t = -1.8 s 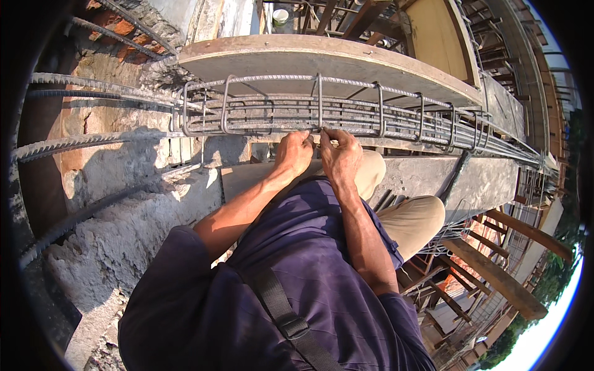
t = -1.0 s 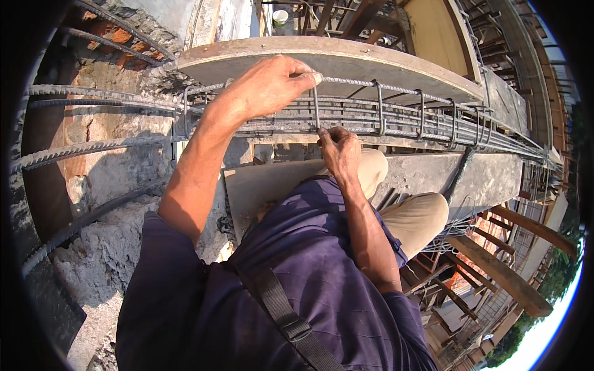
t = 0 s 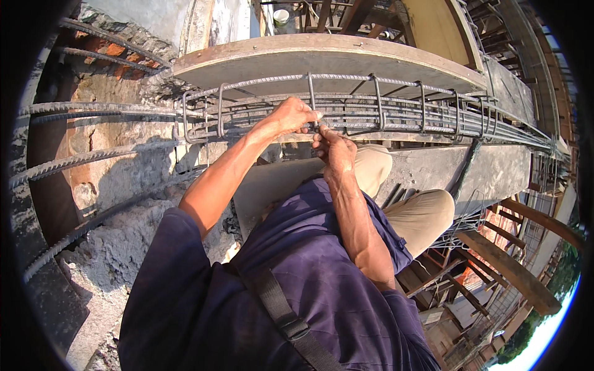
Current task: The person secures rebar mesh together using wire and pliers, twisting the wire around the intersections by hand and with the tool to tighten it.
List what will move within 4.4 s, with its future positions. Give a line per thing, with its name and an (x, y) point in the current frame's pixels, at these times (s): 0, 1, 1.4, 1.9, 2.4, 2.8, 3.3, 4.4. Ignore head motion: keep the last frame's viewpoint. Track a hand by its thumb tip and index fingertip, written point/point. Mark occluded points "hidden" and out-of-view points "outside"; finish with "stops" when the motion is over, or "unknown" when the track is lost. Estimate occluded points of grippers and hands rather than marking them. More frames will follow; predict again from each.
thin tie wire: (316, 132) (320, 155) (315, 171) (313, 171) (313, 172) (313, 172) hidden (307, 172)
left hand: (321, 117)/(315, 123) (326, 117)/(317, 124) (315, 114)/(313, 124) (316, 113)/(312, 120) (316, 114)/(314, 121) (318, 110)/(313, 120) (296, 102)/(290, 110) (308, 111)/(304, 121)
right hand: (326, 127)/(321, 130) (327, 130)/(320, 136) (472, 220)/(470, 213) (393, 219)/(402, 222) (392, 223)/(403, 225) (389, 218)/(402, 221) (385, 222)/(400, 229) (387, 234)/(390, 232)

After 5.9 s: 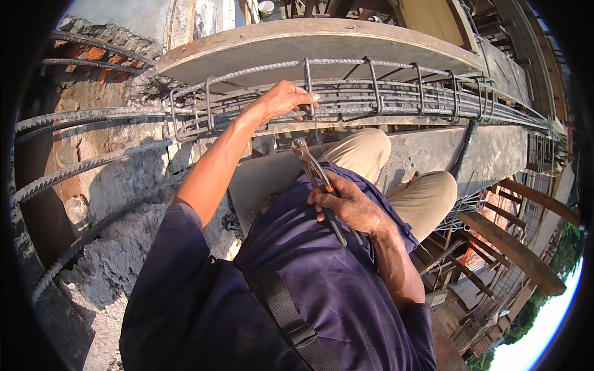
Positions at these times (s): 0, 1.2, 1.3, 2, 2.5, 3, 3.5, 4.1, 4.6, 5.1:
steel pincer pliers with black and yellow handles: (320, 185) (310, 155) (307, 154) (317, 159) (311, 136) (312, 137) (314, 140) (352, 144) (344, 145) (342, 138)
thin tie wire: (319, 141) (319, 136) (320, 136) (318, 136) (316, 126) hidden hidden (320, 138) (318, 137) (319, 132)
right hand: (318, 194)/(311, 178) (313, 165)/(311, 148) (313, 169)/(309, 153) (322, 172)/(316, 159) (308, 148)/(309, 139) (312, 155)/(314, 147) (316, 157)/(316, 142) (360, 162)/(354, 139) (354, 162)/(341, 130) (358, 151)/(338, 123)

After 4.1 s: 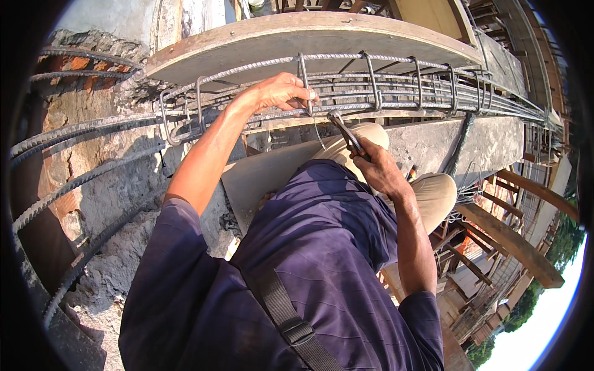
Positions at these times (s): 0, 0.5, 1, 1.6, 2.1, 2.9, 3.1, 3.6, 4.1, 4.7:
steel pincer pliers with black and yellow handles: (352, 141) (343, 142) (341, 135) (368, 155) (363, 104) (352, 150) (357, 150) (346, 149) (340, 150) (345, 161)
thin tie wire: (318, 135) (317, 134) (318, 130) (341, 191) hidden hidden hidden hidden hidden hidden
left hand: (318, 93)/(316, 99) (318, 93)/(318, 100) (319, 96)/(317, 100) (342, 142)/(365, 96) (366, 107)/(355, 99) (372, 155)/(372, 150) (370, 152)/(375, 146) (321, 98)/(309, 104) (318, 97)/(309, 96) (356, 162)/(363, 159)
right hand: (360, 159)/(354, 136) (354, 160)/(341, 128) (358, 149)/(337, 120) (352, 139)/(355, 145) (389, 93)/(387, 85) (372, 188)/(383, 155) (372, 168)/(382, 155) (361, 179)/(371, 167) (351, 183)/(360, 177) (357, 189)/(364, 183)

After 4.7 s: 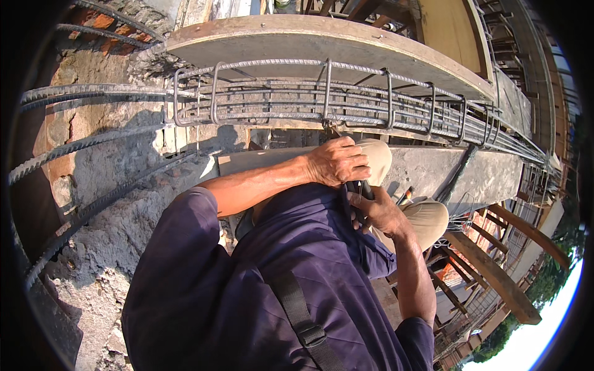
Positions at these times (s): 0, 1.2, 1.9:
steel pincer pliers with black and yellow handles: (349, 172) (376, 159) (353, 157)
left hand: (359, 175)/(366, 173) (377, 176)/(402, 146) (336, 109)/(321, 118)
right hand: (356, 201)/(364, 196) (388, 171)/(400, 158) (357, 183)/(370, 175)

